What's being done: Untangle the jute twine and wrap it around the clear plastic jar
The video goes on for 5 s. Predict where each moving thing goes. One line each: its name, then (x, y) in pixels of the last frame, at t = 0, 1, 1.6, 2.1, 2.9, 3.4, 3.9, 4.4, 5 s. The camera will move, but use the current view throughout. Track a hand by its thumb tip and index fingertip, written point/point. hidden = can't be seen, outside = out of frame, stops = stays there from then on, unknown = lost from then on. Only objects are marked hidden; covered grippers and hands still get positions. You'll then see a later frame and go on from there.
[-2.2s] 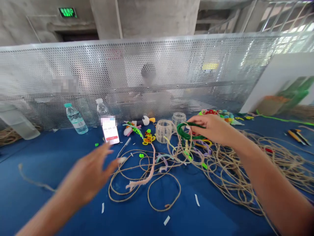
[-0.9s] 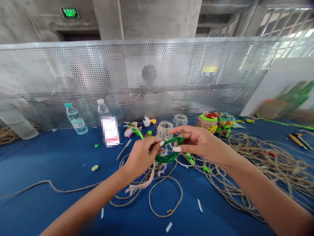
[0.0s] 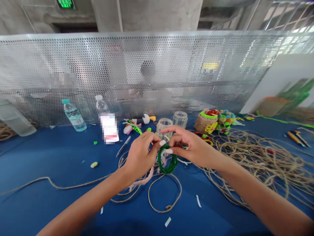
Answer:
dark green pipe cleaners: (167, 159) (168, 149) (165, 142) (162, 140) (149, 131) (143, 156) (138, 159) (93, 182) (179, 154)
left hand: (159, 141)/(160, 147) (162, 145)/(165, 144) (161, 145)/(159, 135) (150, 138)/(151, 132) (128, 122)/(124, 136) (124, 171)/(120, 174) (114, 158)/(116, 158) (108, 152)/(111, 156) (164, 128)/(164, 124)
right hand: (169, 151)/(161, 133) (173, 139)/(167, 134) (167, 142)/(165, 146) (175, 136)/(174, 142) (186, 123)/(194, 131) (180, 129)/(186, 135) (177, 152)/(177, 156) (183, 163)/(179, 157) (175, 153)/(174, 160)

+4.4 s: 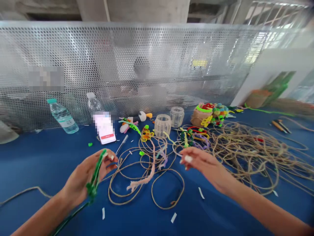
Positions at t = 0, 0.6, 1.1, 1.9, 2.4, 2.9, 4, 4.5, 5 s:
dark green pipe cleaners: (92, 189) (184, 149) (178, 138) (143, 161) (159, 165) (150, 172) (157, 167) (149, 164) (134, 160)
left hand: (107, 154)/(110, 158) (167, 123)/(166, 120) (156, 120)/(155, 118) (86, 163)/(92, 149) (162, 170)/(168, 172) (115, 176)/(119, 146) (105, 176)/(115, 178) unknown
right hand: (187, 159)/(181, 153) (179, 149)/(178, 156) (183, 140)/(181, 148) (179, 163)/(173, 164) (170, 176)/(166, 176) (180, 175)/(179, 183) (196, 157)/(192, 164) unknown

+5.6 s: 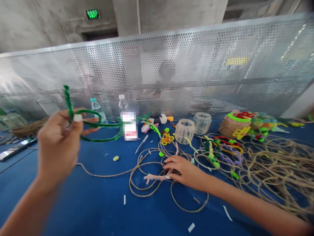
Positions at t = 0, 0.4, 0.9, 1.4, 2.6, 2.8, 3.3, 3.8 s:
dark green pipe cleaners: (93, 126) (106, 138) (115, 148) stops
long pink pipe cleaner: (166, 176) (175, 177) (195, 145) hidden (69, 145) stops
lavender pipe cleaner: (190, 166) (192, 169) (193, 173) (187, 173) (187, 173) (192, 174) (132, 141) (145, 140)
tangled jute twine: (272, 174) (272, 174) (272, 174) (272, 174) (272, 174) (297, 181) (278, 170) (255, 169)
right hand: (169, 177)/(163, 170) (183, 178)/(182, 179) (191, 156)/(185, 151) unknown

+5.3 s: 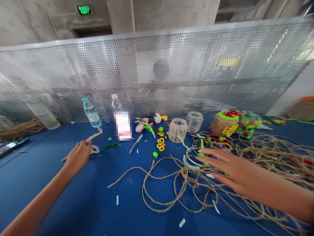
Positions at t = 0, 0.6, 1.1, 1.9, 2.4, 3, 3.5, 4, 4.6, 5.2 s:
dark green pipe cleaners: (105, 147) (85, 151) (64, 155) (75, 152) stops
lavender pipe cleaner: (94, 149) (76, 157) stops
yellow looped pipe cleaner flower: (160, 144) (156, 147) (102, 138) (115, 147) stops
small neon green pipe cleaner wad: (156, 155) (154, 151) (79, 175) stops
neon green and orange pipe cleaner stem: (148, 128) (148, 128) (148, 128) (153, 114) (118, 136) (79, 156) (83, 155) stops
light blue pipe cleaner: hidden hidden hidden (147, 131) (147, 131) (154, 126) (114, 129) (103, 143) (118, 150) (94, 154)
lilac pipe cleaner flower: hidden hidden hidden (145, 114) (79, 136) stops
left hand: (90, 147)/(95, 146) (114, 144)/(114, 145) (84, 140)/(87, 134) (91, 148)/(94, 146) (131, 137)/(133, 136) (81, 164)/(77, 156) (107, 155)/(108, 142) (101, 152)/(101, 147) (123, 173)/(126, 161) (96, 182)/(107, 173)

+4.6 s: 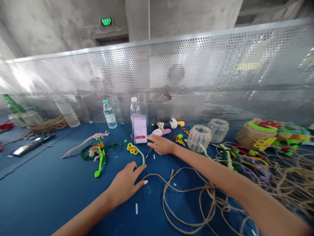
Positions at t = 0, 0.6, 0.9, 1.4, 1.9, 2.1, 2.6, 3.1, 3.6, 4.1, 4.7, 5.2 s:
tangled jute twine: (282, 184) (282, 184) (309, 201) outside outside outside outside outside outside (313, 203) stops
light blue pipe cleaner: (140, 153) (122, 156) (122, 160) (101, 138) (105, 145) stops
light blue pipe cleaner: (213, 175) (213, 175) (213, 175) (213, 175) (213, 175) (216, 182) (210, 199) (197, 177) (210, 164) (208, 165) hidden hidden
pale yellow and green pipe cleaner bundle: (229, 157) (229, 157) (229, 157) (229, 157) (229, 157) (229, 157) (229, 157) (229, 157) (229, 157) (229, 157) (240, 164) (239, 172)
left hand: (143, 178)/(146, 165) (120, 185)/(131, 178) (129, 181)/(131, 174) (122, 166)/(124, 154) (227, 234)/(228, 200) (215, 224)/(225, 223) (209, 202)/(215, 194) (203, 179)/(204, 183) (218, 164)/(217, 165) (215, 159)/(213, 161) (229, 152)/(229, 153) (248, 165)/(238, 161)
right hand: (153, 147)/(148, 144) (158, 151)/(153, 146) (199, 204)/(185, 190) unknown

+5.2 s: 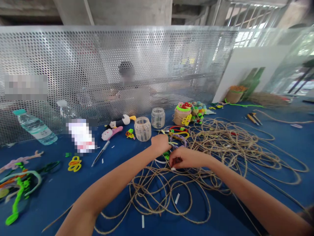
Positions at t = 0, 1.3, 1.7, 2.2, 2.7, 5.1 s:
tangled jute twine: (213, 149) (213, 149) (213, 149) (213, 149) (213, 149) (211, 156)
light blue pipe cleaner: hidden (112, 147) (87, 182) (63, 196) (56, 201) hidden
pale yellow and green pipe cleaner bundle: (168, 150) (116, 136) (88, 164) (52, 180) (40, 185) outside
left hand: (171, 143)/(167, 141) (122, 131)/(123, 140) (97, 163)/(100, 174) (70, 173)/(73, 186) (62, 177)/(67, 189) (126, 187)/(132, 186)
right hand: (174, 166)/(173, 168) (159, 135)/(154, 121) (113, 149)/(113, 148) (88, 170)/(88, 174) (76, 177)/(76, 182) unknown

